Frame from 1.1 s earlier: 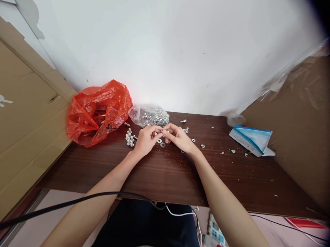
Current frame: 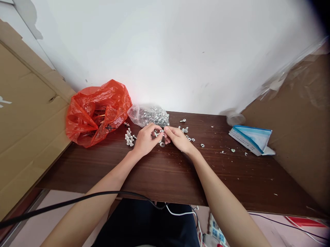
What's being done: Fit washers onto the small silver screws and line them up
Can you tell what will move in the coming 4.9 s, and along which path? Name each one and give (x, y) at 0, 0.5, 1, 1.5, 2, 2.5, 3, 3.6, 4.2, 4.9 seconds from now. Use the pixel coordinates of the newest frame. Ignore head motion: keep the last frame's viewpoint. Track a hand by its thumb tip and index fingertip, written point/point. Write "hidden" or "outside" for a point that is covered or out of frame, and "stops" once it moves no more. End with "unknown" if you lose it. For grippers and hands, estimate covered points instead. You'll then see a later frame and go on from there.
right hand: (164, 127)/(166, 138) (163, 128)/(166, 139) (163, 128)/(166, 138) (163, 128)/(166, 138) (163, 128)/(167, 137) (163, 128)/(165, 135) (162, 130)/(161, 133) (162, 130)/(162, 134) stops

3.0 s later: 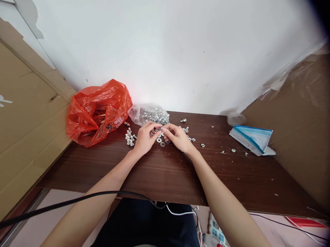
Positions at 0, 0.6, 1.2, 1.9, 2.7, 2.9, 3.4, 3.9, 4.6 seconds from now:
left hand: (161, 131)/(163, 126) (162, 132)/(161, 130) (162, 133)/(162, 129) (163, 133)/(160, 136) (163, 133)/(160, 132) (163, 133)/(160, 131) (163, 134)/(162, 130) stops

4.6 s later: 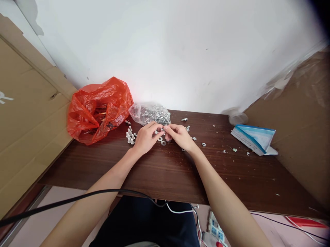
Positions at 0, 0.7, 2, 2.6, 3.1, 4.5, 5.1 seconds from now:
left hand: (163, 132)/(163, 131) (158, 126)/(155, 135) (160, 127)/(158, 139) (159, 127)/(158, 138) (160, 128)/(159, 139) (158, 127)/(157, 138) (163, 129)/(163, 127)
right hand: (164, 127)/(166, 136) (159, 130)/(161, 134) (158, 136)/(161, 132) (158, 135)/(160, 134) (159, 137)/(163, 133) (158, 133)/(160, 131) (162, 129)/(164, 128)

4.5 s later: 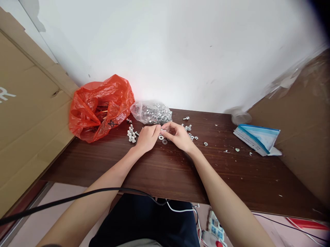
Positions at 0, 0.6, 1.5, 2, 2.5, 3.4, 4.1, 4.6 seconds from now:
left hand: (159, 126)/(158, 136) (164, 127)/(164, 125) (164, 128)/(165, 126) (171, 131)/(169, 140) (171, 138)/(164, 148) (170, 142)/(157, 147) stops
right hand: (160, 132)/(161, 130) (164, 127)/(166, 127) (166, 125)/(167, 126) (166, 125)/(167, 127) (162, 129)/(164, 132) (160, 131)/(172, 139) (162, 132)/(164, 136) (163, 131)/(162, 132)

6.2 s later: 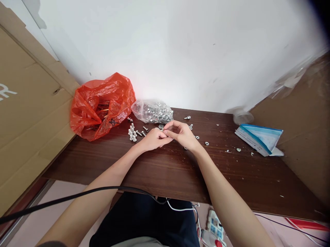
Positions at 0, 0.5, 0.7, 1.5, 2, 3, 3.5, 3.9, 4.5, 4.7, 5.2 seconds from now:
left hand: (172, 139)/(160, 147) (172, 140)/(161, 147) (173, 139)/(162, 148) (173, 139)/(162, 148) (170, 140)/(163, 147) (172, 139)/(167, 147) (170, 140)/(171, 145) stops
right hand: (164, 132)/(165, 130) (167, 133)/(168, 133) (168, 132)/(171, 130) (167, 128)/(169, 128) (163, 128)/(171, 137) (164, 130)/(164, 128) (165, 131)/(163, 128) (162, 129)/(169, 137) (164, 130)/(164, 131) (164, 130)/(163, 130) (166, 131)/(163, 128)

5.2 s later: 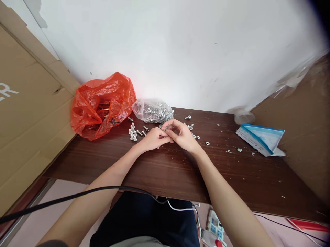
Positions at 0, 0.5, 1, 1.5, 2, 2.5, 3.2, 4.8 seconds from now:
left hand: (171, 139)/(172, 145) (171, 138)/(164, 145) (168, 141)/(165, 146) (170, 141)/(167, 146) (168, 140)/(164, 148) (166, 141)/(163, 147) (165, 140)/(161, 148) (170, 138)/(167, 146)
right hand: (166, 130)/(163, 128) (162, 126)/(163, 125) (162, 126)/(170, 136) (160, 125)/(165, 132) (161, 126)/(165, 130) (160, 129)/(162, 131) (159, 129)/(162, 135) unknown

